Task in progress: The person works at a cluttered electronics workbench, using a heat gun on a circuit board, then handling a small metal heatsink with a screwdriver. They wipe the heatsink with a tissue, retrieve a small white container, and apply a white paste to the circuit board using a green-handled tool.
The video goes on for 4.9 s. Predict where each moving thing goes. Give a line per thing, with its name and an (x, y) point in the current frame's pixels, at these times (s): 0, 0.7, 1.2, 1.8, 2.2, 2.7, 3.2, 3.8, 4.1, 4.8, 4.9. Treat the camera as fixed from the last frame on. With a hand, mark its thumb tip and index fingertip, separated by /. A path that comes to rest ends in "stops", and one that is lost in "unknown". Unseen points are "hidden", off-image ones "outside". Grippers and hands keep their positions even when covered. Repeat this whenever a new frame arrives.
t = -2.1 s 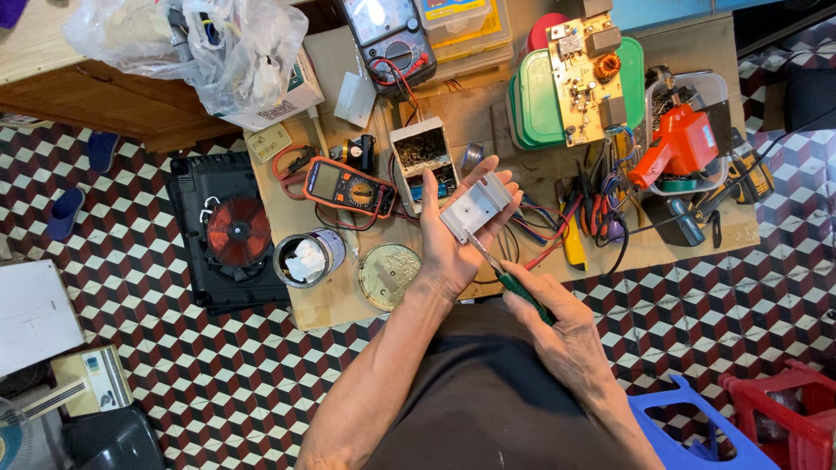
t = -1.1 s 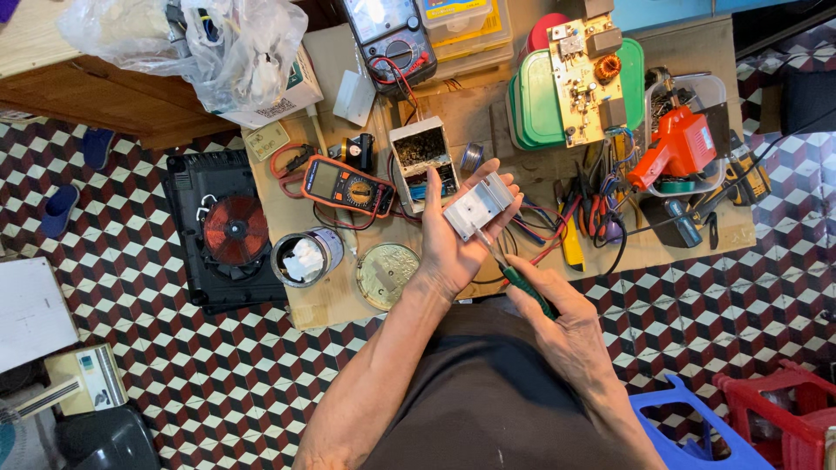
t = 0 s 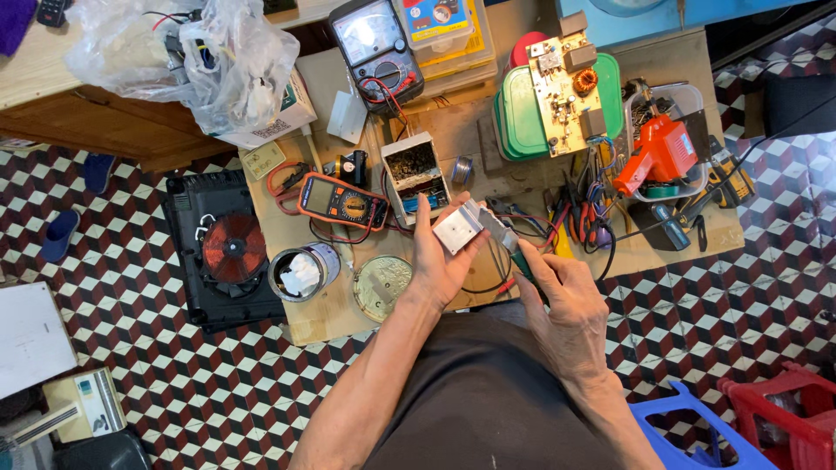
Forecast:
small aluminium heatsink: (458, 227) (485, 255) (492, 231) stops
green-handled utility knife: (517, 256) (587, 275) (606, 274) (562, 284) (462, 283) (440, 229) (489, 169) (490, 211) (497, 220) (609, 162) (607, 165)
left hand: (419, 196)/(467, 197) (490, 241)/(486, 242) (547, 252)/(550, 242) (534, 262)/(549, 260) (454, 276)/(466, 267) (424, 211)/(438, 211) (472, 141)/(479, 142) (469, 188)/(465, 190) (474, 195)/(470, 196) (613, 129)/(610, 132) (613, 132)/(610, 134)
right hand: (519, 282)/(525, 242) (608, 272)/(578, 274) (598, 266)/(577, 257) (546, 269)/(533, 313) (484, 313)/(470, 312) (599, 245)/(586, 236) (689, 83)/(688, 74) (560, 34)/(553, 16) (552, 34)/(548, 4) (646, 95)/(642, 87) (640, 111)/(633, 103)

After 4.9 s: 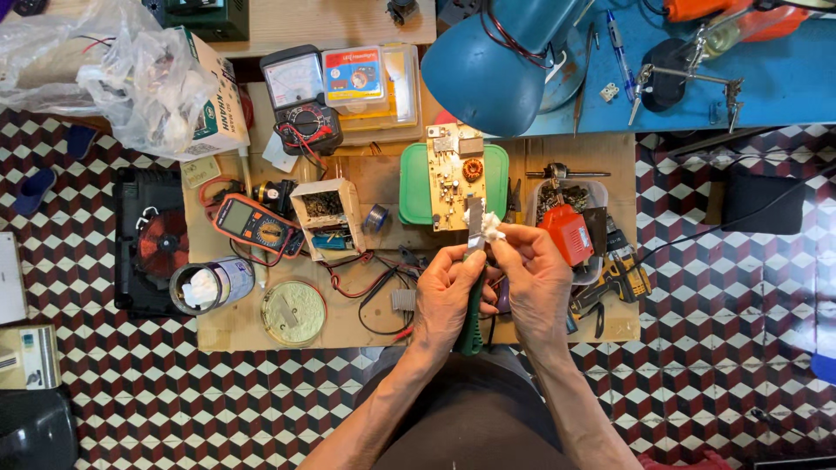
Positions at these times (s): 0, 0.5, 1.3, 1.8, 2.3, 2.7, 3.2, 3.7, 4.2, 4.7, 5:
green-handled utility knife: (472, 285) (471, 288) (473, 310) (466, 325) (436, 314) (412, 324) (381, 311) (358, 179) (361, 138) (340, 147) (340, 147)
small wad of white tissue: (492, 227) (494, 233) (501, 236) (549, 235) (536, 232) (530, 184) hidden hidden hidden hidden hidden
left hand: (478, 256)/(485, 250) (491, 272)/(494, 263) (492, 280)/(492, 282) (488, 283)/(496, 289) (445, 273)/(456, 279) (414, 286)/(428, 290) (393, 293)/(391, 277) (361, 162)/(360, 151) (362, 135)/(357, 123) (330, 161)/(339, 165) (333, 221)/(352, 203)
right hand: (502, 242)/(501, 231) (510, 246)/(495, 235) (511, 242)/(496, 245) (558, 233)/(550, 232) (544, 229)/(539, 222) (535, 185)/(529, 174) (543, 156)/(544, 152) (555, 204)/(537, 221) (530, 200)/(540, 167) (475, 197)/(470, 218) (318, 280)/(317, 216)

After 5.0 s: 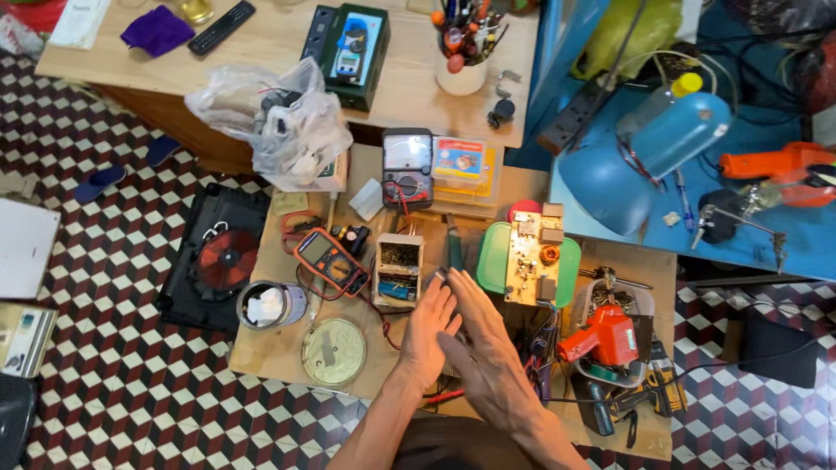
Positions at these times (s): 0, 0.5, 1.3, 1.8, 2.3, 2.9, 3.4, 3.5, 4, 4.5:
large crumpled white tissue: (265, 305) (265, 305) (265, 305) (265, 305) (346, 238) (280, 232) (347, 296) (345, 297) (302, 292) (308, 289)
blue-grey paper packet: hidden hidden hidden hidden hidden (364, 270) (364, 270) (363, 271) (371, 284) (381, 297)
orange digital multimeter: (330, 261) (330, 261) (382, 235) (401, 216) stops
left hand: (430, 291)/(441, 278) (399, 316)/(415, 310) (415, 245)/(379, 259) (373, 268)/(367, 256) (374, 254)/(374, 237) (327, 246)/(326, 236) (354, 295)/(356, 289) (345, 276)/(344, 265) (318, 278)/(313, 275) (336, 300)/(329, 275)
right hand: (451, 346)/(462, 287) (458, 312)/(462, 294) (473, 353)/(492, 344) (474, 360)/(489, 341) (477, 383)/(485, 361) (401, 312)/(411, 308) (423, 304)/(428, 300) (418, 309)/(423, 305) (357, 306)/(358, 310) (371, 299)/(369, 302)

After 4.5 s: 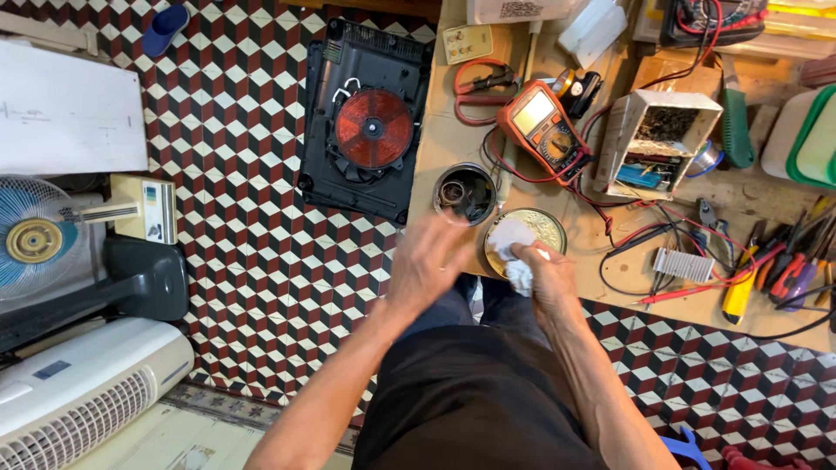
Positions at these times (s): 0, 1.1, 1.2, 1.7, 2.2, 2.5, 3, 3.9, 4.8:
open blue and white tin can: (465, 195) (462, 215) (464, 223) (462, 217) (469, 186) (474, 190) (476, 197) (485, 199) (494, 202)
large crumpled white tissue: (521, 273) (563, 223) (559, 213) (544, 198) (520, 219) (509, 230) (494, 244) (549, 224) (544, 202)
blue-grey paper packet: (509, 236) (535, 210) (531, 207) (517, 201) (481, 191) (477, 190) (487, 209) (485, 195) hidden
left hand: (474, 252)/(465, 220) (458, 258)/(456, 227) (453, 272)/(457, 236) (460, 261)/(458, 211) (466, 226)/(457, 169) (463, 211)/(463, 182) (467, 199)/(462, 175) (483, 192)/(479, 170) (474, 192)/(475, 176)
right hand: (515, 247)/(513, 250) (535, 226)/(534, 222) (530, 223)/(529, 219) (514, 214)/(512, 212) (482, 207)/(489, 200) (475, 208)/(497, 192) (489, 264)/(496, 215) (534, 234)/(539, 227) (527, 200)/(539, 203)

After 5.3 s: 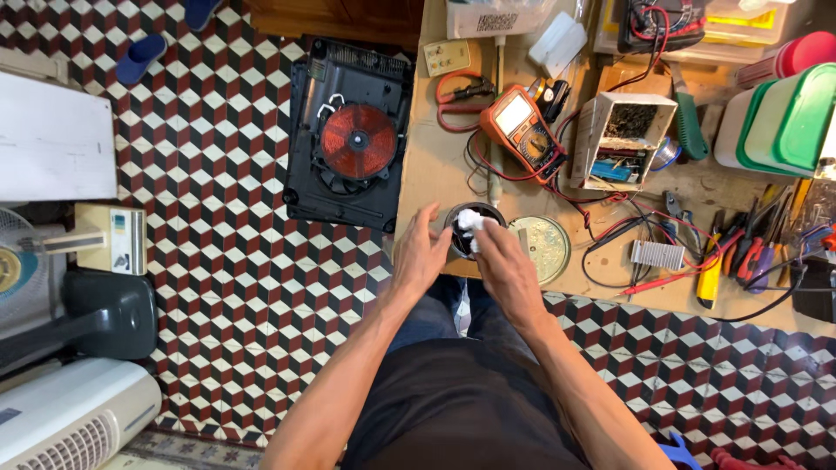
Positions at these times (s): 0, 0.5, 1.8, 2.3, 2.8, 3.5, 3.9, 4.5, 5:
open blue and white tin can: (477, 230) (468, 242) (353, 123) (343, 88) (368, 99) stops
large crumpled white tissue: (470, 223) (480, 257) (537, 127) stops
small white paper scrap: hidden hidden hidden hidden hidden (481, 131) (492, 74) (574, 254) (370, 76)
left hand: (449, 234)/(437, 205) (481, 280)/(471, 234) (370, 125)/(371, 113) (366, 94)/(366, 75) (495, 239)/(482, 218) (475, 130)/(477, 119) (495, 91)/(489, 90) (573, 258)/(569, 252) (372, 77)/(365, 68)
right hand: (477, 255)/(479, 228) (499, 244)/(489, 220) (572, 319)/(565, 310) (567, 306)/(559, 299) (589, 281)/(585, 265) (537, 315)/(551, 294) (536, 291)/(532, 280) (590, 256)/(580, 243) (577, 233)/(568, 226)

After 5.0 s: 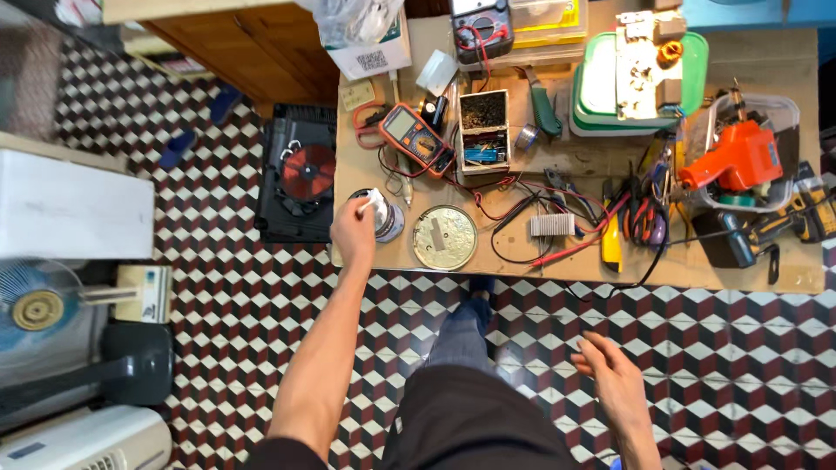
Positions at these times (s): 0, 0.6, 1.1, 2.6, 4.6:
left hand: (374, 204)/(369, 198) (406, 227)/(405, 220) (521, 227)/(503, 211) outside unknown
right hand: (588, 345)/(585, 337) (618, 312)/(615, 305) (815, 297)/(788, 290) outside outside

